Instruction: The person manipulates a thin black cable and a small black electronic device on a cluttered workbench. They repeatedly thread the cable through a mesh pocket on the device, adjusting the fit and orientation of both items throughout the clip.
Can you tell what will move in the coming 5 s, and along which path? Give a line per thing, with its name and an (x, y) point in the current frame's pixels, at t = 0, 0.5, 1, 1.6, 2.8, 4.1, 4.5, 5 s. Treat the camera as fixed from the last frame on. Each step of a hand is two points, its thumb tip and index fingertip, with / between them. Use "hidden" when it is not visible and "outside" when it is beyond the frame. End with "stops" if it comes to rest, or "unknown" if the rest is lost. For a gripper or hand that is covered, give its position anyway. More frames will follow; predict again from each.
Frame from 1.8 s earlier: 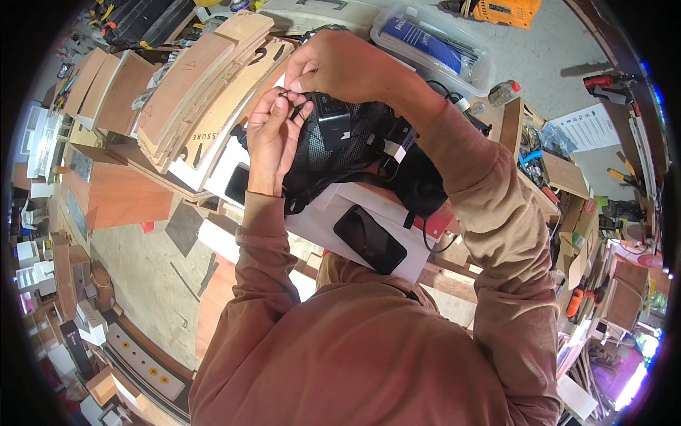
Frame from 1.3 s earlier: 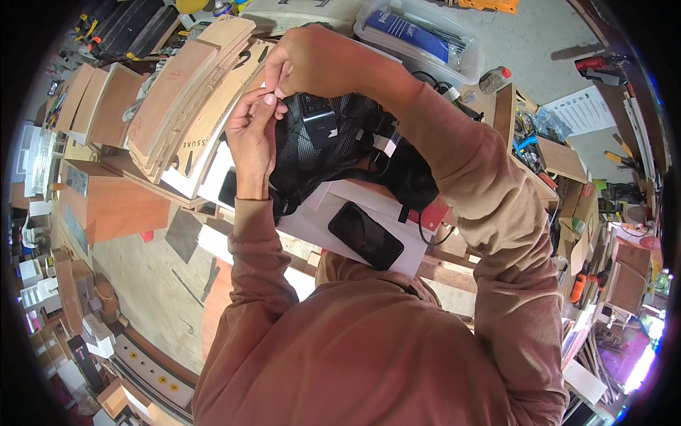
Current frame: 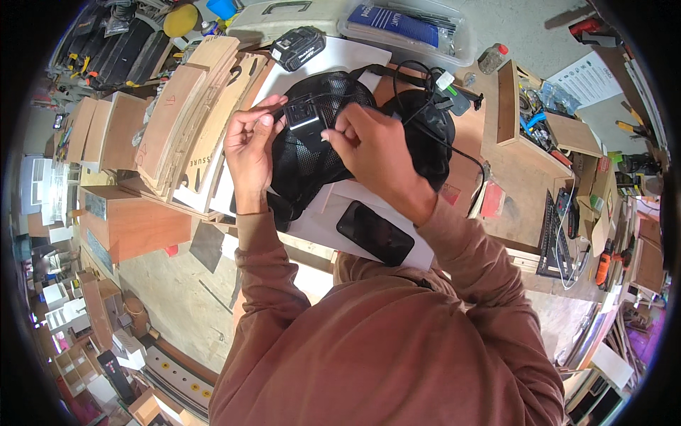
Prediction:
thin black zip tie: (283, 104) (278, 123) (272, 127) (272, 122) (269, 106) (266, 116) (267, 109) (280, 101)
left hand: (266, 114)/(266, 114) (259, 128)/(259, 129) (259, 133)/(256, 139) (248, 126)/(254, 126) (246, 94)/(248, 96) (229, 108)/(235, 112) (231, 96)/(233, 102) (245, 78)/(242, 85)
right hand: (330, 130)/(341, 121) (325, 102)/(321, 91) (295, 131)/(306, 106) (290, 131)/(301, 107) (297, 135)/(301, 107) (292, 135)/(296, 118) stops

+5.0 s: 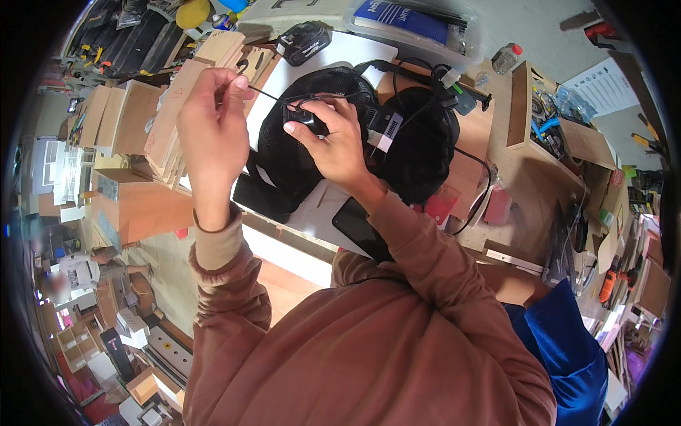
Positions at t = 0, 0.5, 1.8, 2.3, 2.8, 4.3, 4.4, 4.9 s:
small black power bank: (305, 118) (307, 119) (305, 121) (303, 121) (304, 120) (298, 130) stops
thin black zip tie: (276, 99) (278, 101) (266, 107) (271, 98) (283, 90) (318, 87) (319, 86) (324, 84)
left hand: (241, 77)/(240, 83) (247, 87)/(249, 88) (215, 97)/(221, 99) (233, 71)/(237, 76) (260, 60)/(260, 66) (301, 124)/(301, 110) (301, 124)/(301, 110) (307, 124)/(302, 108)
right hand: (289, 130)/(298, 109) (288, 130)/(301, 108) (290, 132)/(299, 111) (287, 132)/(298, 108) (286, 132)/(297, 109) (309, 111)/(314, 110) stops

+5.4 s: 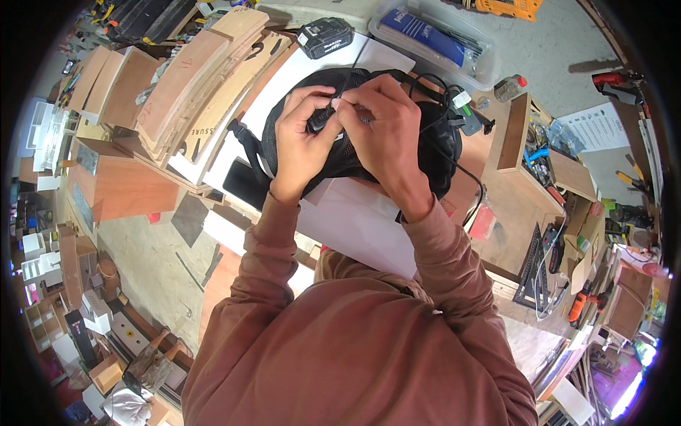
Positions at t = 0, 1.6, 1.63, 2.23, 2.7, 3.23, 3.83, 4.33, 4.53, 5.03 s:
left hand: (343, 114)/(333, 101) (320, 122)/(316, 114) (320, 121)/(317, 114) (326, 117)/(322, 106) (327, 113)/(322, 108) (324, 111)/(323, 108) (326, 119)/(319, 109) (317, 112)/(316, 108) (313, 110)/(315, 108) (313, 108)/(314, 106)
right hand: (343, 104)/(344, 100) (338, 105)/(342, 108) (339, 105)/(342, 108) (344, 99)/(348, 101) (337, 103)/(342, 105) (341, 100)/(347, 104) (339, 103)/(346, 105) (397, 98)/(394, 96) (421, 107)/(424, 110) (378, 142)/(409, 119)

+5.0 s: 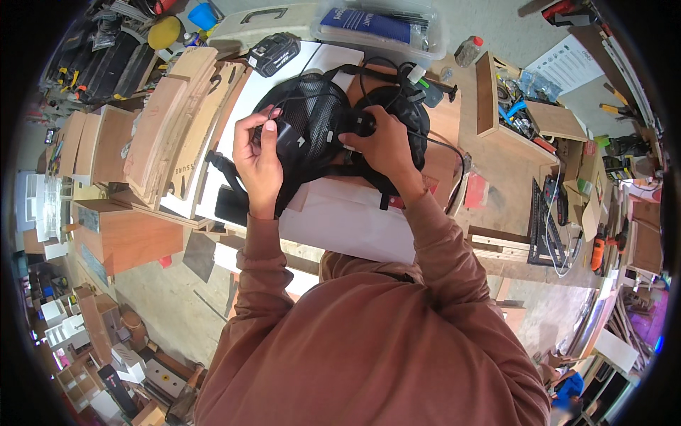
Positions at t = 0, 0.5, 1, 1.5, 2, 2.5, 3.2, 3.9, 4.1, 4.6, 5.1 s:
small black power bank: (283, 134) (286, 140) (286, 139) (281, 137) (282, 135) (274, 130) (275, 131) (294, 138) (298, 144) (278, 135) (275, 133)
thin black zip tie: (298, 79) (295, 75) hidden hidden hidden hidden (292, 91) (301, 83) (303, 81) hidden hidden
black electronic device with cables: (360, 124) (327, 38) (288, 86) (300, 80) (304, 80) (302, 84) (333, 77) (320, 55) (335, 63) (318, 96) (320, 104)
left hand: (269, 122)/(270, 120) (269, 120)/(274, 106) (267, 123)/(271, 117) (264, 126)/(266, 113) (260, 122)/(262, 114) (284, 135)/(262, 110) (291, 136)/(267, 112) (309, 160)/(295, 122) (310, 169)/(303, 129) (303, 149)/(285, 124) (299, 146)/(275, 116)
right hand: (343, 137)/(369, 108) (340, 63)/(351, 10) (310, 109)/(292, 51) (320, 105)/(311, 47) (319, 102)/(313, 44) (316, 107)/(313, 46) (333, 98)/(348, 50) (330, 72)/(332, 23) (343, 83)/(344, 38) (327, 100)/(333, 78) (333, 108)/(336, 94)

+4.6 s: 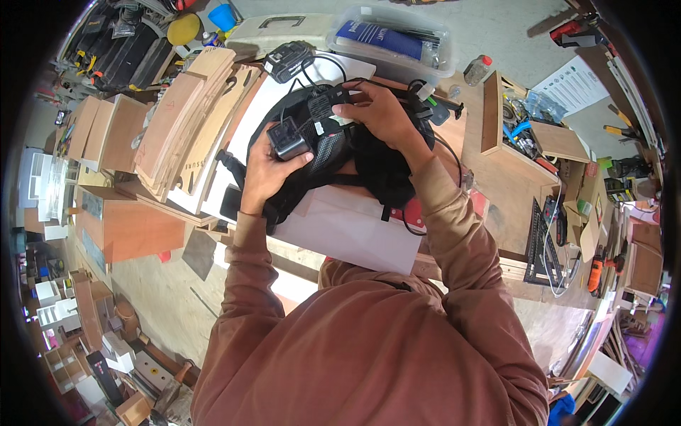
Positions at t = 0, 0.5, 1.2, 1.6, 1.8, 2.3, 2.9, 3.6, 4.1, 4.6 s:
thin black zip tie: hidden hidden (307, 102) (308, 92) (301, 96) (303, 95) (310, 97) (291, 106) (291, 106) (315, 95)
left hand: (311, 156)/(295, 130) (308, 153)/(286, 122) (294, 137)/(288, 124) (294, 134)/(291, 125) (293, 135)/(289, 127) stops
right hand: (337, 110)/(345, 90) (343, 118)/(347, 105) (295, 119)/(303, 116) (295, 114)/(312, 116) (292, 114)/(309, 116) (297, 112)/(312, 118) (299, 113)/(313, 117) (283, 116)/(296, 119) (283, 117)/(296, 121) (299, 114)/(313, 117)

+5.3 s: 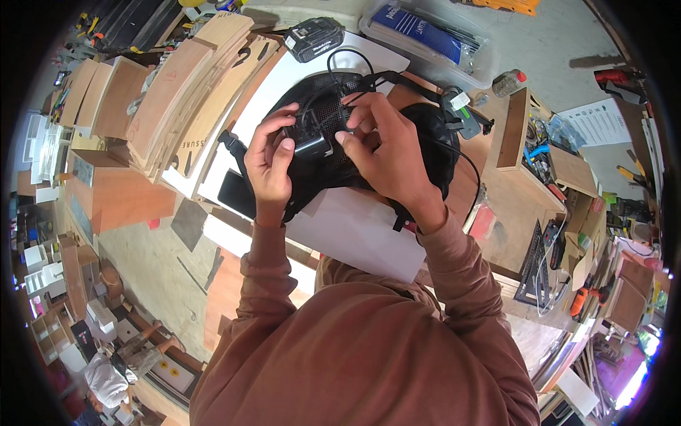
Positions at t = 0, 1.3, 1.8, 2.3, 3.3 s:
small black power bank: (309, 141) (306, 134) (302, 129) (306, 125) (294, 137)
left hand: (289, 138)/(291, 118) (327, 162)/(296, 113) (317, 151)/(305, 122) (303, 125)/(296, 110) (255, 154)/(228, 122)
right hand: (341, 137)/(349, 117) (350, 226)/(351, 217) (395, 287)/(397, 279) (391, 284)/(393, 277) (396, 282)/(397, 270)

